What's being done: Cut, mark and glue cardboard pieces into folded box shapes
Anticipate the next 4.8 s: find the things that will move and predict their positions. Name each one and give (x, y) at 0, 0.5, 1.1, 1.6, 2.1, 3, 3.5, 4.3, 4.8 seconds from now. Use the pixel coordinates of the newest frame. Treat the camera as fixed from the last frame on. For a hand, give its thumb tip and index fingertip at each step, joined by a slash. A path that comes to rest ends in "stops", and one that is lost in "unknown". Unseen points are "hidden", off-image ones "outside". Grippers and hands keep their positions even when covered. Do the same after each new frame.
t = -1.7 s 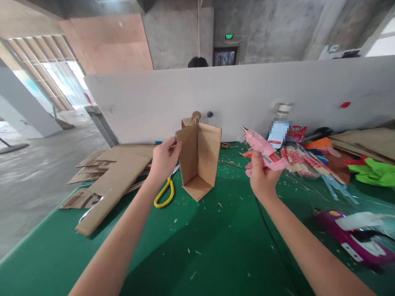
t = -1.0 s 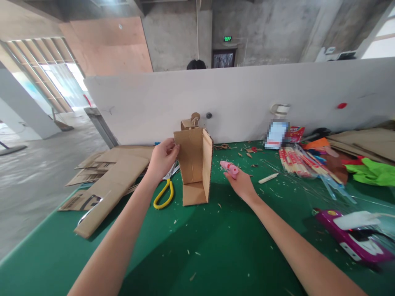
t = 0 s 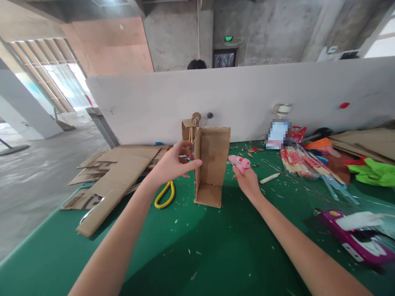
folded cardboard box piece: (210, 166) (210, 167) (200, 160) (202, 162) stops
left hand: (201, 162)/(196, 148) (203, 178)/(199, 146) (212, 170)/(189, 145) (204, 173)/(191, 147) unknown
right hand: (234, 166)/(233, 166) (234, 163)/(232, 167) (236, 163)/(234, 167) (235, 164)/(233, 167) (233, 167)/(233, 167) (235, 176)/(244, 184) (212, 196)/(231, 205) (204, 207)/(222, 210) (203, 206)/(221, 209)

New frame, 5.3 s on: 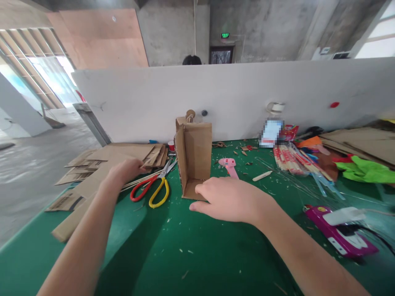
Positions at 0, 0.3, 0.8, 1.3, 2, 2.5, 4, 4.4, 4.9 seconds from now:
thin wooden stick: (137, 174) (123, 128) (208, 163) (207, 162) (204, 167) (201, 168) stops
white marker pen: (262, 176) (262, 176) (262, 176) (262, 176) (262, 176) (262, 176) (213, 151) stops
left hand: (145, 169)/(142, 172) (148, 148)/(150, 151) (205, 173)/(202, 168) (206, 162)/(209, 166) (204, 166)/(208, 170) (201, 166)/(204, 168) stops
right hand: (193, 207)/(212, 209) (183, 186)/(179, 172) (206, 177)/(206, 182) (206, 178)/(202, 179) (198, 197)/(197, 191) (257, 168)/(250, 164) (208, 153)/(206, 152) stops

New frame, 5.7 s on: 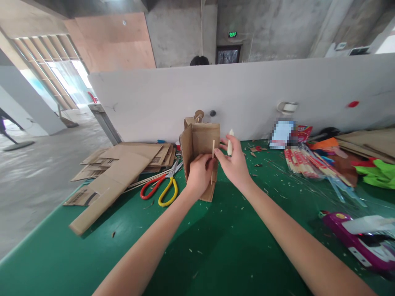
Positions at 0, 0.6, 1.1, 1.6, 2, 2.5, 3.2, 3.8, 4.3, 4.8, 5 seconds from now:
thin wooden stick: (212, 160) (214, 161) (216, 161) (219, 157) (219, 158) (219, 159) (219, 158) (220, 154) (220, 150) (222, 153) (221, 156)
white marker pen: (230, 143) (227, 148) (228, 149) (229, 149) (230, 150) stops
left hand: (212, 160)/(216, 158) (214, 161)/(216, 161) (216, 160)/(216, 163) (218, 159)/(218, 163) (219, 160)/(218, 164) (219, 160)/(217, 163) (218, 161)/(215, 164) (219, 163)/(215, 164) (217, 166)/(218, 167) (219, 166)/(217, 169) (218, 164)/(212, 168)
right hand: (217, 150)/(224, 135) (216, 154)/(218, 143) (217, 154)/(219, 144) (217, 152)/(219, 146) (218, 152)/(220, 147) stops

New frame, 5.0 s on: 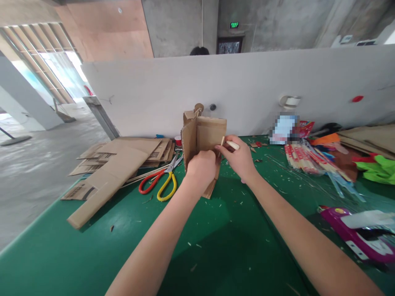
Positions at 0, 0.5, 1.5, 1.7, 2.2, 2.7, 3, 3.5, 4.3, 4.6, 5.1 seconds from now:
folded cardboard box piece: (203, 148) (205, 159) stops
thin wooden stick: (220, 150) (218, 159) (217, 159) (216, 159) (216, 159) (216, 159) stops
white marker pen: (232, 145) (231, 145) (242, 150) (238, 154) (236, 151) (238, 149) (239, 149) (238, 150) (249, 150) (243, 146) (228, 151)
left hand: (218, 158)/(211, 163) (218, 143)/(233, 97) (215, 141)/(217, 115) (215, 141)/(217, 116) (214, 139)/(217, 116) (213, 138)/(215, 119) (214, 138)/(216, 122) (214, 137)/(215, 122) (216, 140)/(215, 122) (215, 140)/(216, 122) (210, 131)/(203, 108)
right hand: (217, 147)/(220, 144) (215, 146)/(219, 145) (231, 145)/(227, 141) (224, 145)/(225, 145) (222, 143)/(224, 141) (223, 141)/(226, 141) (224, 141)/(227, 141) (224, 142)/(226, 141) (234, 134)/(235, 136) (227, 139)/(233, 133) (221, 148)/(223, 140)

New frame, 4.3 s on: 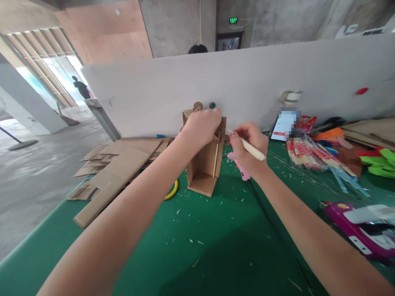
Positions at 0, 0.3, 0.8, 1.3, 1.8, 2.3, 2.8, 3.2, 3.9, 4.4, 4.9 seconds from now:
folded cardboard box piece: (204, 159) (204, 158) (203, 156) (203, 155) (209, 158) (210, 153) (213, 153) (211, 153) (214, 155) stops
thin wooden stick: (217, 157) (217, 156) (219, 156) (225, 164) (208, 160) (199, 164) stops
white marker pen: (248, 146) (242, 144) (227, 148) (236, 150) (218, 160) (208, 164) (209, 164) (209, 165) (217, 158) stops
left hand: (215, 138)/(214, 120) (214, 138)/(215, 120) (209, 129)/(201, 106) (184, 141)/(179, 132) (194, 143)/(193, 134) (198, 170)/(202, 155) (198, 169)/(200, 164) (195, 166)/(197, 167) (195, 169)/(195, 172) stops
right hand: (232, 132)/(234, 134) (226, 136)/(232, 130) (220, 145)/(222, 138) (226, 142)/(225, 136) (208, 153)/(204, 141) (194, 159)/(197, 150) (196, 156)/(198, 151) (197, 157)/(198, 152) (200, 150)/(202, 146) stops

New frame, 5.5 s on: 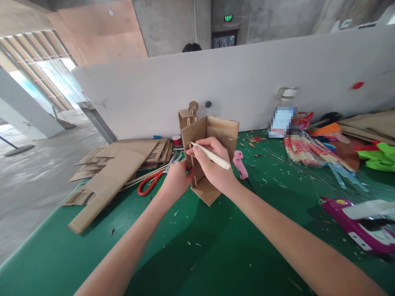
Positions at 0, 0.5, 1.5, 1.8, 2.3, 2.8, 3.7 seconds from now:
thin wooden stick: (193, 165) (193, 166) (195, 164) (206, 148) (178, 145) hidden hidden
white marker pen: (212, 156) (212, 157) (207, 164) (226, 150) (229, 160) (313, 97) hidden
left hand: (193, 169)/(192, 172) (191, 170)/(192, 173) (194, 167)/(192, 170) (192, 171)/(192, 165) (172, 161)/(175, 164) unknown
right hand: (195, 148)/(197, 146) (194, 149)/(195, 148) (196, 156)/(196, 150) (208, 142)/(214, 130) (200, 147)/(208, 132) (298, 87)/(298, 74) (232, 173)/(224, 167)

